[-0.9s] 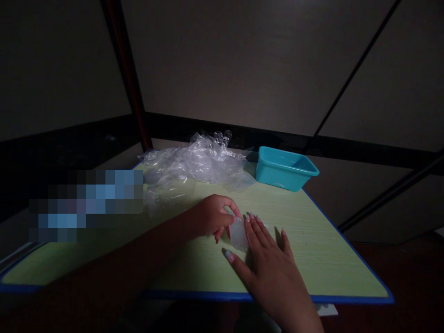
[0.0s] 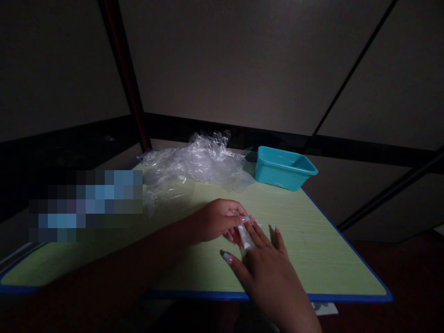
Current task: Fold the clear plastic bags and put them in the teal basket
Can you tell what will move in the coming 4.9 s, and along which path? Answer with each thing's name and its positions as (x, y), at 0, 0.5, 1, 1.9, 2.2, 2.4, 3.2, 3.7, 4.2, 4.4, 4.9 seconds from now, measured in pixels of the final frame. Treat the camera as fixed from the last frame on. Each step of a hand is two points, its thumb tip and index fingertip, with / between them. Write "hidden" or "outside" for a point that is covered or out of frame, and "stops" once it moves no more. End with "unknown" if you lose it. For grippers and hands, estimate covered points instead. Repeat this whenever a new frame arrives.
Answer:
small folded clear plastic bag: (245, 235) (249, 231) (249, 232) (251, 231) (252, 233) (252, 236) (253, 238) (253, 239) stops
left hand: (251, 220)/(248, 222) (244, 215)/(244, 207) (241, 218)/(238, 215) (240, 225)/(237, 222) (242, 227)/(238, 225) (243, 227)/(238, 225) (241, 231)/(244, 218) (242, 225)/(246, 208) (246, 238)/(250, 216) (246, 240)/(251, 219) (243, 229)/(249, 227)
right hand: (229, 257)/(233, 228) (232, 255)/(235, 241) (232, 255)/(236, 243) (234, 262)/(243, 225) (258, 242)/(263, 220) (269, 234)/(266, 231) (270, 238)/(270, 247) (271, 241)/(270, 247) (273, 243)/(272, 253) stops

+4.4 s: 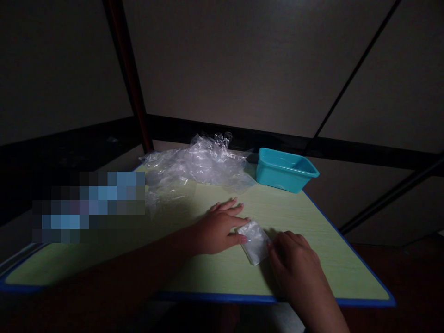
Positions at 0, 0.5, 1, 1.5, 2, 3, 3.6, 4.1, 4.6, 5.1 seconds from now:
small folded clear plastic bag: (255, 242) (255, 244) (256, 243) (255, 243) (257, 243) (255, 242) (253, 235) (255, 241) (255, 243) (259, 252)
left hand: (247, 242)/(252, 221) (244, 231)/(250, 229) (244, 233)/(246, 229) (244, 240)/(246, 229) (245, 236)/(246, 229) (244, 236)/(245, 229) (243, 236)/(246, 229) (242, 238)/(245, 230) (242, 233)/(250, 224) (260, 285)/(278, 241)
right hand: (274, 246)/(273, 254) (273, 245)/(272, 255) (274, 244)/(272, 255) (271, 241)/(272, 251) (273, 244)/(273, 251) (272, 241)/(270, 241) (242, 280)/(246, 237) (248, 292)/(247, 245) (255, 297)/(247, 255) (253, 306)/(247, 256)

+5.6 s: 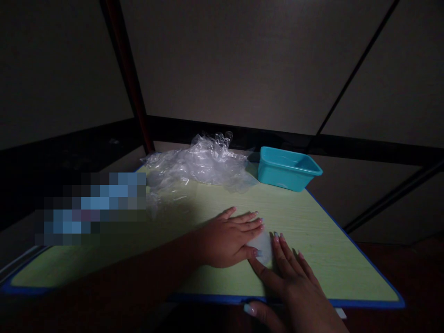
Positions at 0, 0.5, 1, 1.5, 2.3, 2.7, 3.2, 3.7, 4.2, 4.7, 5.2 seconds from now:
small folded clear plastic bag: (262, 247) (250, 239) (243, 229) (243, 225) (236, 227) (239, 223) (236, 229) hidden hidden hidden hidden
left hand: (259, 255)/(269, 228) (251, 232)/(259, 214) (247, 221)/(253, 206) (246, 216)/(250, 201) (243, 216)/(248, 204) (251, 226)/(254, 206) (247, 220)/(249, 204) (252, 228)/(261, 213) (251, 224)/(259, 209) unknown
right hand: (252, 309)/(250, 256) (230, 310)/(238, 244) (219, 285)/(226, 229) (222, 273)/(226, 226) (208, 256)/(219, 226) (209, 259)/(218, 228) (207, 258)/(219, 225) (206, 259)/(218, 229) stops

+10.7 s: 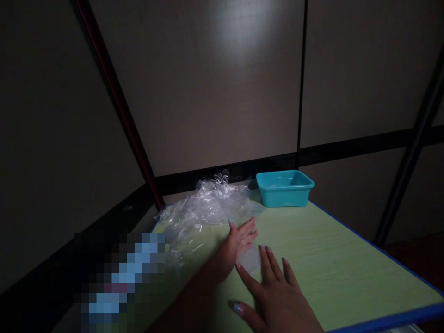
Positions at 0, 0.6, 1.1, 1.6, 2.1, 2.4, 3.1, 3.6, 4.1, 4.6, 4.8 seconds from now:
left hand: (230, 219)/(254, 218) (232, 220)/(254, 221) (225, 212)/(239, 225) (226, 213)/(242, 225) (232, 214)/(241, 228) (232, 223)/(230, 233) (237, 226)/(235, 242) (247, 238)/(238, 254) (252, 248)/(244, 238) (251, 250)/(249, 240) (251, 247)/(249, 239)

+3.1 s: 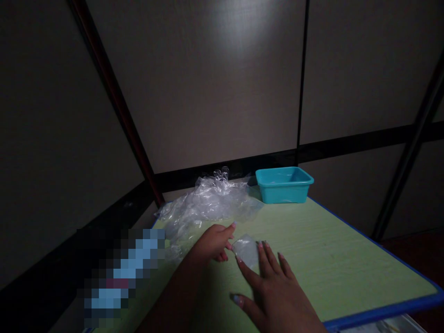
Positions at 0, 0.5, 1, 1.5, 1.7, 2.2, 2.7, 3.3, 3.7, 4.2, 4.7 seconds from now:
small folded clear plastic bag: (246, 252) (248, 252) (249, 252) (248, 252) (247, 252) (249, 251) (249, 245) (251, 231) (248, 232) (249, 235) (250, 236)
left hand: (236, 222)/(234, 237) (246, 233)/(237, 249) (251, 243)/(243, 234) (250, 245)/(248, 236) (250, 242)/(248, 234) (249, 239)/(247, 230) (248, 233)/(247, 223) (244, 224)/(244, 234) (244, 224)/(244, 228) (244, 225)/(244, 228) (247, 230)/(247, 231)

